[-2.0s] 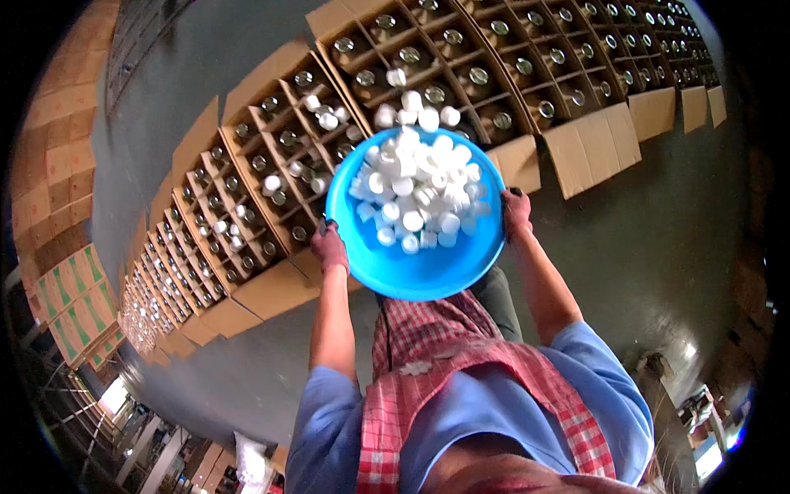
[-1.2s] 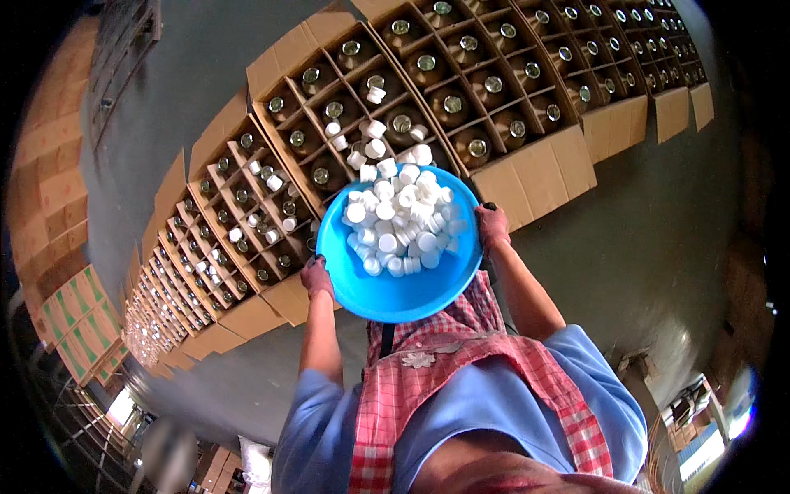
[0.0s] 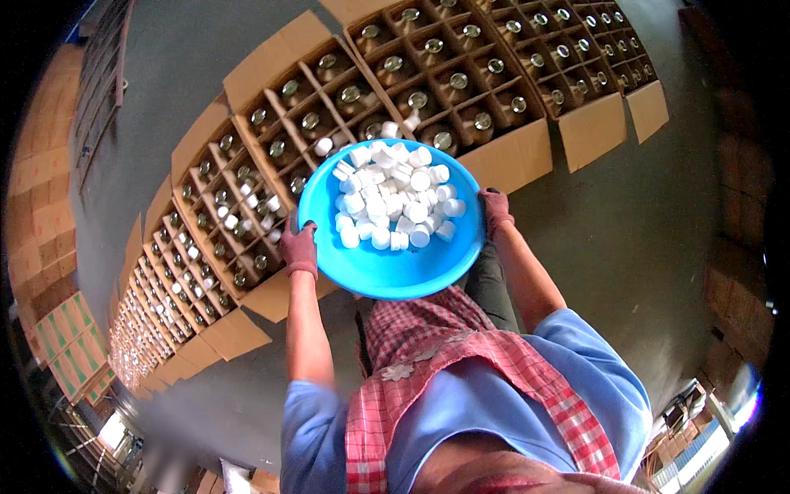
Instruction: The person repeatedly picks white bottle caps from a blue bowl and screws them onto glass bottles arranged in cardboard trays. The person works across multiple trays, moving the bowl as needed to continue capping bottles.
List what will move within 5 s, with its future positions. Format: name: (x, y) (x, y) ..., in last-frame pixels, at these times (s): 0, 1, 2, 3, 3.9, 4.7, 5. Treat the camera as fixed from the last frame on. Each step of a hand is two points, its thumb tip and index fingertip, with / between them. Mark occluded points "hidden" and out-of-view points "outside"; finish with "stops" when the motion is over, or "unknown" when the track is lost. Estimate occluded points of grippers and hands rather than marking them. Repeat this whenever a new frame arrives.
blue plastic bowl of caps: (391, 219) (489, 168) (562, 134) (620, 100) (625, 105) (561, 43) (567, 40)
left hand: (309, 222)/(297, 210) (423, 142)/(408, 130) (515, 108)/(498, 95) (594, 63)/(578, 51) (597, 72)/(581, 62) (554, 98)/(542, 100) (597, 106)/(591, 108)
right hand: (476, 189)/(474, 193) (551, 176)/(547, 181) (594, 150)/(592, 158) (634, 118)/(629, 124) (642, 126)/(640, 132) (608, 76)/(607, 65) (612, 74)/(609, 67)

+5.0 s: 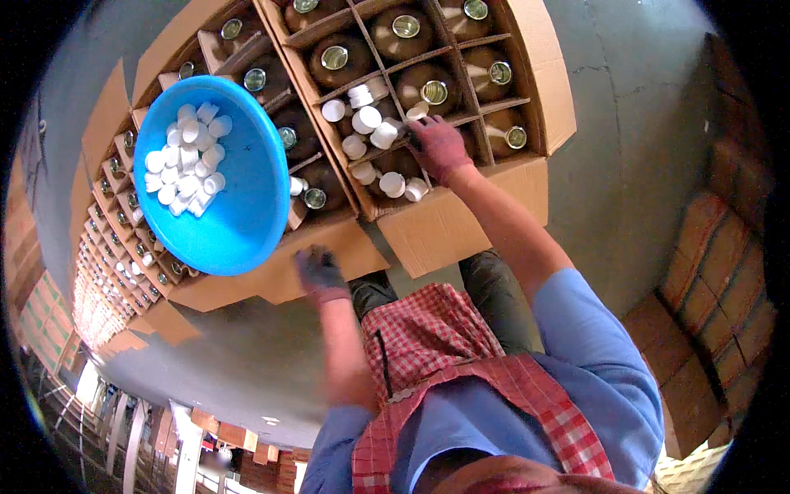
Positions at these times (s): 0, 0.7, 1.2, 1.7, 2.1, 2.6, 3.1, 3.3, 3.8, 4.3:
white bottle cap: (333, 110) (342, 67) (339, 59) (335, 51) stops
white bottle cap: (384, 136) (394, 128) (419, 115) (431, 102) (440, 90) stops
white bottle cap: (360, 95) (360, 95) (360, 95) (360, 95) (356, 90) (392, 33) (401, 29) (404, 27) (412, 24) (412, 24)
white bottle cap: hidden hidden hidden (424, 120) (418, 119) hidden hidden hidden hidden (511, 73)
left hand: (300, 247)/(303, 240) (340, 79)/(328, 60) (354, 62)/(337, 38) (368, 76)/(337, 58) (378, 99)/(335, 86) (402, 46)/(381, 24) (418, 36)/(406, 17) (424, 35)/(410, 7) (338, 133)/(344, 110) (344, 120)/(338, 99)
right hand: (413, 142)/(415, 125) (410, 138)/(410, 109) (428, 115)/(423, 91) (421, 88)/(430, 72) (420, 134)/(425, 112) (424, 135)/(421, 125) (500, 84)/(502, 66) (498, 88)/(504, 66) (486, 64)/(492, 52) (385, 107)/(378, 94)

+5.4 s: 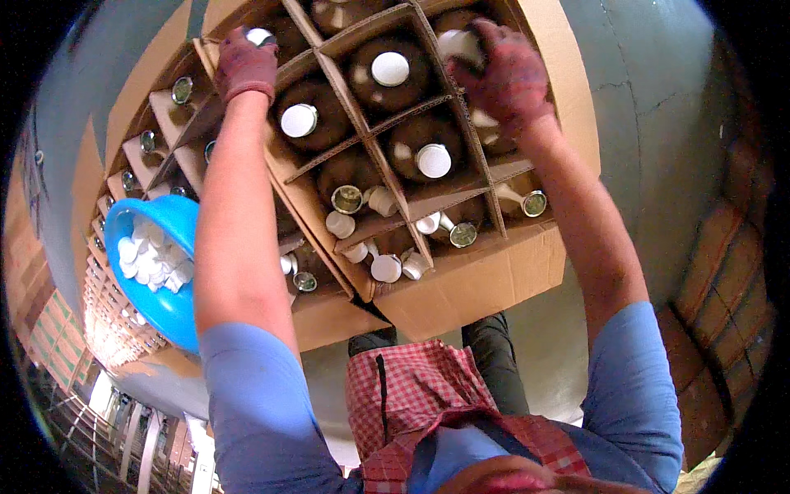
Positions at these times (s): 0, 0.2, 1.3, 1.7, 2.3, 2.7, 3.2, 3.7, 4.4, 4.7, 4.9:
white bottle cap: (459, 47) (480, 38) (493, 36) (493, 36) (493, 36) (493, 36) (493, 36) (493, 36) hidden hidden hidden
white bottle cap: (341, 225) (341, 225) (343, 222) (343, 220) outside hidden hidden hidden hidden hidden hidden
white bottle cap: (381, 200) (381, 200) hidden hidden (406, 140) hidden hidden hidden hidden hidden hidden
white bottle cap: (355, 251) (355, 251) (355, 251) (355, 251) (355, 251) (355, 251) (355, 251) (356, 246) (356, 240) (363, 236) hidden
left hand: (274, 40)/(245, 26) (282, 32)/(252, 21) (349, 221)/(332, 201) (346, 227)/(329, 219) (322, 13)/outside outside outside (350, 198)/(341, 176) (365, 271)/(365, 249) (362, 261)/(370, 240) (367, 252)/(373, 233)
right hand: (450, 68)/(468, 36) (478, 55)/(491, 22) (374, 191)/(362, 157) (375, 207)/(377, 174) (399, 155)/(410, 115) outside unknown

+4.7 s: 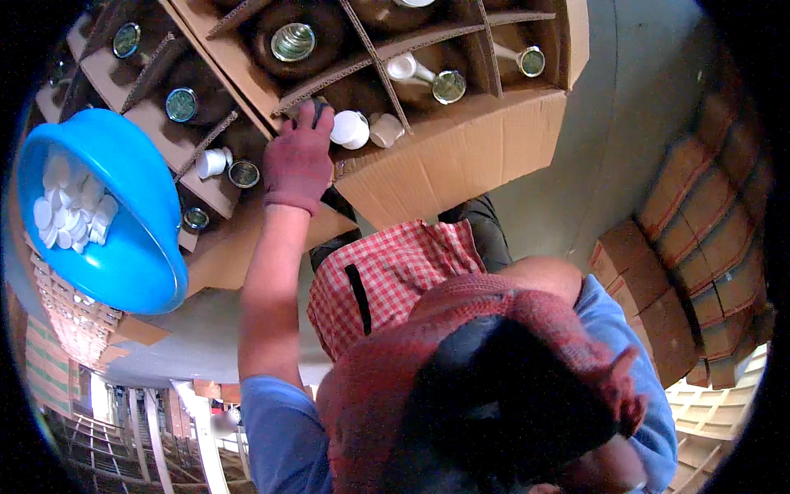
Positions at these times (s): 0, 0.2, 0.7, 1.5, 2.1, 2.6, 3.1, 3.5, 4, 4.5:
white bottle cap: (315, 109) hidden hidden hidden (290, 41) stops
white bottle cap: (401, 67) (401, 67) (401, 67) (398, 82) hidden hidden (457, 82) (455, 88) stops
white bottle cap: (386, 130) (386, 130) (386, 130) (386, 130) (386, 130) (386, 130) (386, 130) (427, 106) (483, 77) (512, 69)
left hand: (316, 141)/(325, 112) (320, 128)/(326, 104) (303, 128)/(309, 108) (323, 47)/(298, 3) (377, 115)/(349, 89) (377, 139)/(349, 102) (236, 209)/(178, 204) (197, 216)/(153, 210) (188, 250)/(162, 244) (193, 248)/(167, 244)
right hand: (328, 305)/(303, 279) (269, 291)/(256, 273) (435, 249)/(386, 242) (411, 98)/(413, 62) (429, 101)/(426, 76) (425, 105)/(401, 92) (399, 126)/(386, 117) (392, 131)/(389, 124) (481, 96)/(494, 67) (522, 39)/(528, 33)

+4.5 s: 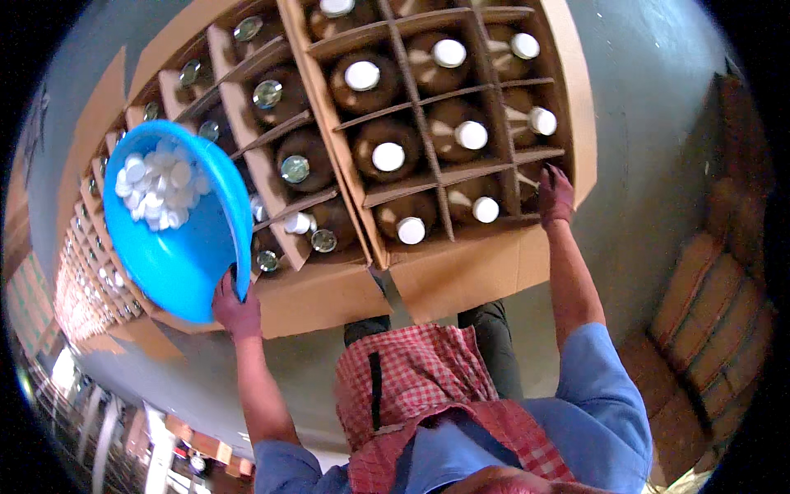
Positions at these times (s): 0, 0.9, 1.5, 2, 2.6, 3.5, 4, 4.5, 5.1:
blue plastic bowl of caps: (178, 221) (180, 228) (126, 280) stops
white bottle cap: (526, 197) (560, 188) stops
white bottle cap: hidden hidden (276, 232) (304, 233) (336, 235) stops
white bottle cap: hidden hidden (228, 205) (228, 205) (239, 212) hidden hidden hidden (233, 272)
left hand: (249, 284)/(229, 270) (246, 295)/(247, 290) (165, 322)/(151, 313) (227, 233)/(217, 210) (242, 228)/(233, 198) (253, 276)/(239, 257) (264, 258)/(249, 241) (231, 220)/(227, 206) (246, 203)/(252, 199)
right hand: (542, 170)/(547, 164) (238, 241)/(259, 223) (223, 273)/(230, 258) (325, 203)/(348, 195) (343, 242)/(349, 216) (295, 210)/(298, 188) (278, 218)/(284, 190) (280, 249)/(280, 232) (264, 218)/(274, 191)

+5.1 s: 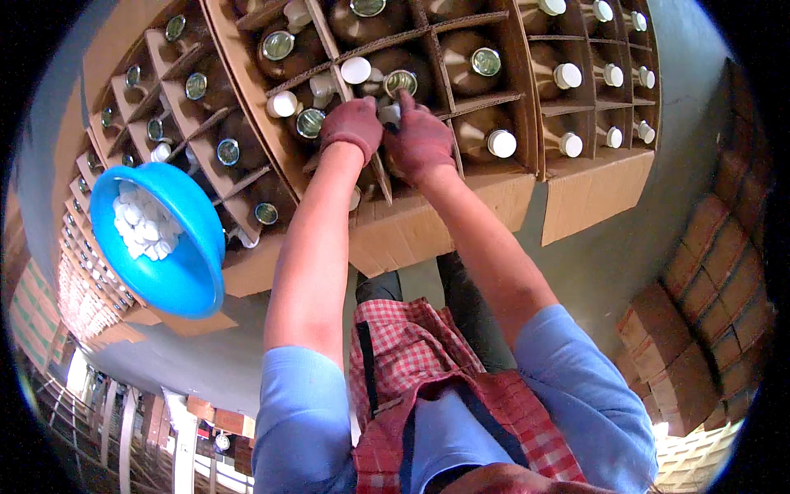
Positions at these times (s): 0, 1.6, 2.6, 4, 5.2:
white bottle cap: (390, 115) (476, 63) (483, 61) stops
white bottle cap: (355, 70) (355, 70) (393, 90) stops
white bottle cap: (281, 104) hidden (282, 111) outside outside
white bottle cap: (296, 14) (296, 14) (296, 14) (295, 18) (276, 49)
left hand: (365, 112)/(365, 110) (337, 44)/(315, 17) (290, 120)/(291, 109) (302, 40)/(278, 19) (321, 93)/(299, 63)
right hand: (397, 128)/(408, 98) (439, 61)/(457, 35) (394, 91)/(388, 64) (397, 102)/(390, 70) (401, 97)/(397, 68)

